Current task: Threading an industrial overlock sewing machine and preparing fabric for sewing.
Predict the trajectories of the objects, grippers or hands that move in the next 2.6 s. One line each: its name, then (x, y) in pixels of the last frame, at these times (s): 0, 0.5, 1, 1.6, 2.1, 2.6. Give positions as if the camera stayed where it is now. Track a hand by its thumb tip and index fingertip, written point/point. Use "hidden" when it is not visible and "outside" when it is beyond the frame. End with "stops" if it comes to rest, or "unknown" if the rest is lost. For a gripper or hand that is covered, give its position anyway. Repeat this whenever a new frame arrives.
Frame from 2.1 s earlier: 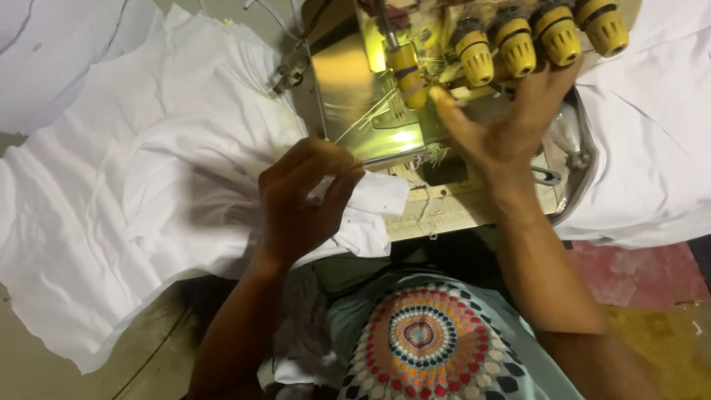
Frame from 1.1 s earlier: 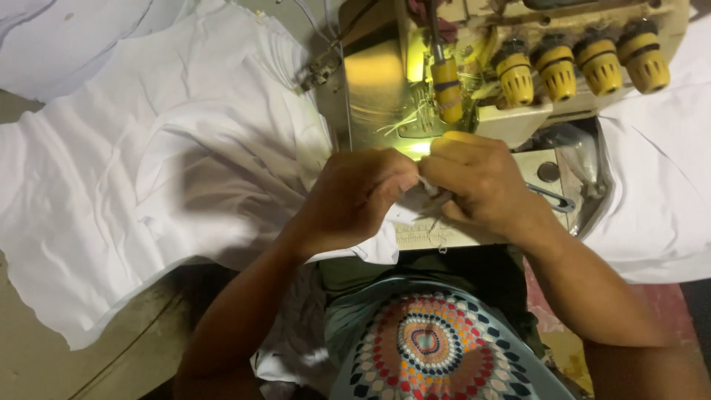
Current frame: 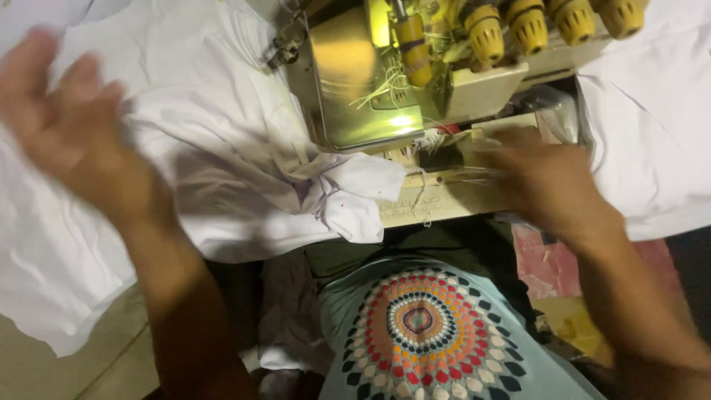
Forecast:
metal tweezers: (467, 174) (557, 143) (446, 160) (434, 136) (400, 122) (395, 115)
left hand: (97, 78)/(44, 50) (271, 50)/(272, 20) (297, 54)/(295, 19) (331, 45)/(340, 48) outside outside
right hand: (521, 182)/(518, 145) (540, 141)/(526, 103) (432, 146)/(431, 147) (404, 120)/(405, 116) (379, 109)/(408, 115) (375, 95)/(393, 111)

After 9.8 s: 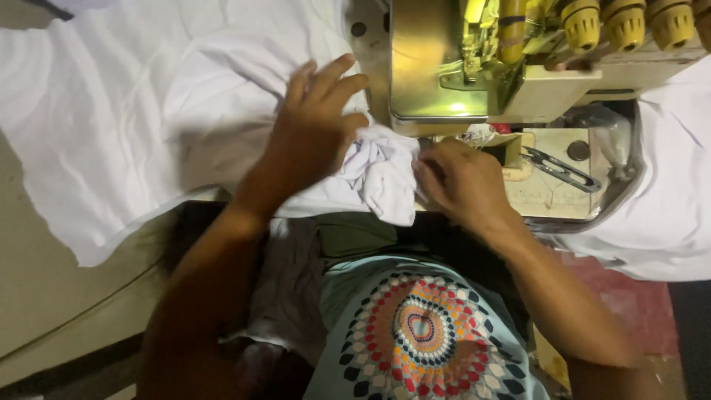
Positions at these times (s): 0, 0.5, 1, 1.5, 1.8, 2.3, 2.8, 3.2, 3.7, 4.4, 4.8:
white fabric garment piece: (344, 172) (358, 142) (383, 173) (381, 175) (384, 160) (401, 158) (405, 174) (413, 170) (397, 158) (417, 153) (404, 176)
left hand: (350, 132)/(364, 118) (412, 65)/(401, 73) (438, 106)/(442, 105) (489, 91)/(493, 86) (477, 48)/(478, 46) (487, 51)/(490, 63) (501, 113)/(501, 111) (468, 104)/(468, 102) (441, 70)/(435, 71) (444, 96)/(448, 89) (460, 108)/(451, 112)
right hand: (423, 167)/(428, 167) (435, 164)/(433, 145) (494, 110)/(471, 94) (490, 116)/(499, 76) (498, 109)/(482, 101) (547, 114)/(543, 100) (531, 112)/(519, 111) (510, 119)/(514, 110) (516, 83)/(514, 90) (495, 129)/(490, 121) (466, 131)/(458, 139)

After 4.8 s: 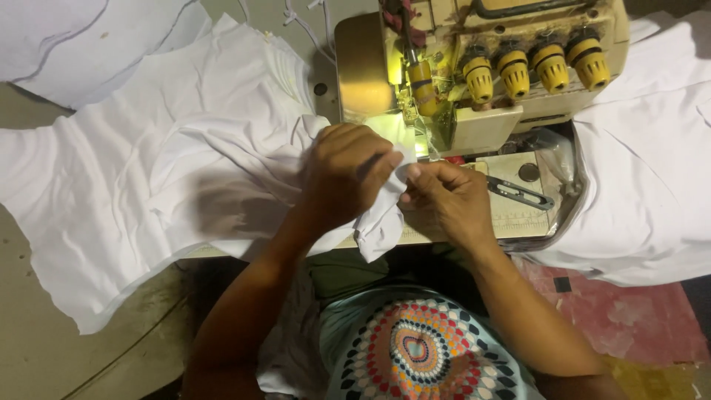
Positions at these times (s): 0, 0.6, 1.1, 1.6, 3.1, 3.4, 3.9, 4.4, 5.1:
white fabric garment piece: (361, 217) (320, 181) (315, 183) (313, 179) (316, 175) (314, 174) (305, 163) (288, 179) (330, 184)
black thread snips: (518, 193) (518, 193) (518, 193) (518, 193) (518, 193) (518, 193) (518, 193) (510, 187) (501, 179)
left hand: (395, 153)/(391, 157) (410, 178)/(410, 177) (409, 182)/(411, 185) (421, 157)/(416, 134) (413, 178)/(413, 175) (403, 173)/(402, 181) (384, 136)/(395, 135) (357, 139)/(362, 117) (354, 84)/(360, 96)
right hand: (412, 169)/(408, 176) (421, 187)/(416, 181) (434, 180)/(420, 182) (422, 180)/(423, 186) (426, 181)/(428, 189) (424, 180)/(426, 191) (416, 142)/(426, 172) (463, 155)/(469, 186) (510, 200)/(508, 173)

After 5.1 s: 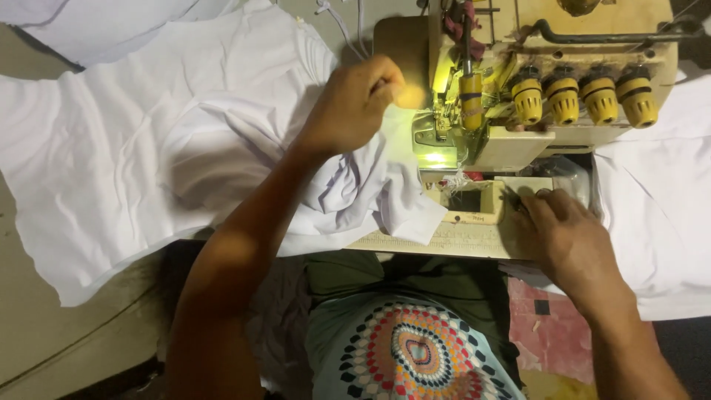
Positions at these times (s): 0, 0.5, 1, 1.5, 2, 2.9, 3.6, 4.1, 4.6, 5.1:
white fabric garment piece: (350, 183) (345, 185) (348, 185) (340, 177) (340, 177) (340, 177) (372, 194) (366, 185) (340, 207) (402, 212)
black thread snips: (517, 200) (516, 187) (462, 152) (529, 196) (519, 205) (519, 207) (560, 228) stops
left hand: (389, 86)/(394, 99) (347, 69)/(357, 76) (402, 106)/(406, 90) (290, 257)/(305, 219) (343, 385)/(363, 327) (419, 398)/(393, 335) (368, 146)/(368, 130) (334, 185)/(329, 191) (329, 173)/(334, 184) (440, 183)/(430, 181)
right hand: (522, 221)/(524, 195) (531, 194)/(525, 192) (457, 161)/(471, 144) (522, 209)/(529, 186) (519, 206)/(523, 190) (521, 210)/(527, 193) (440, 189)/(443, 197) (460, 170)/(460, 167) (370, 232)/(370, 225) (461, 185)/(441, 178)

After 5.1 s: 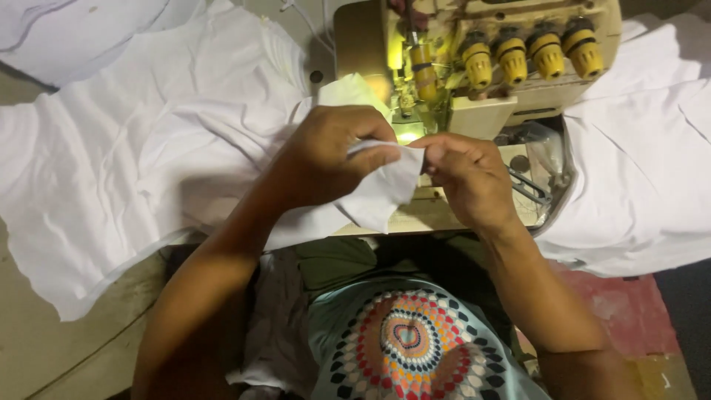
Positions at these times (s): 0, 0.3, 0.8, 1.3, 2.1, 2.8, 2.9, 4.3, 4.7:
white fabric garment piece: (361, 183) (371, 187) (374, 197) (338, 162) (348, 163) (358, 176) (355, 176) (351, 172) (350, 162)
left hand: (399, 153)/(391, 153) (400, 144)/(394, 148) (405, 145)/(394, 157) (289, 227)/(290, 216) (316, 213)/(323, 212) (347, 164)/(341, 178) (355, 156)/(346, 165) (373, 144)/(370, 141) (367, 128)/(366, 125)
right hand: (425, 155)/(407, 152) (412, 158)/(411, 152) (408, 161)/(408, 151) (477, 150)/(478, 157) (428, 161)/(431, 136) (416, 166)/(420, 170) (423, 170)/(423, 171) (426, 134)/(426, 130) (432, 136)/(431, 129)

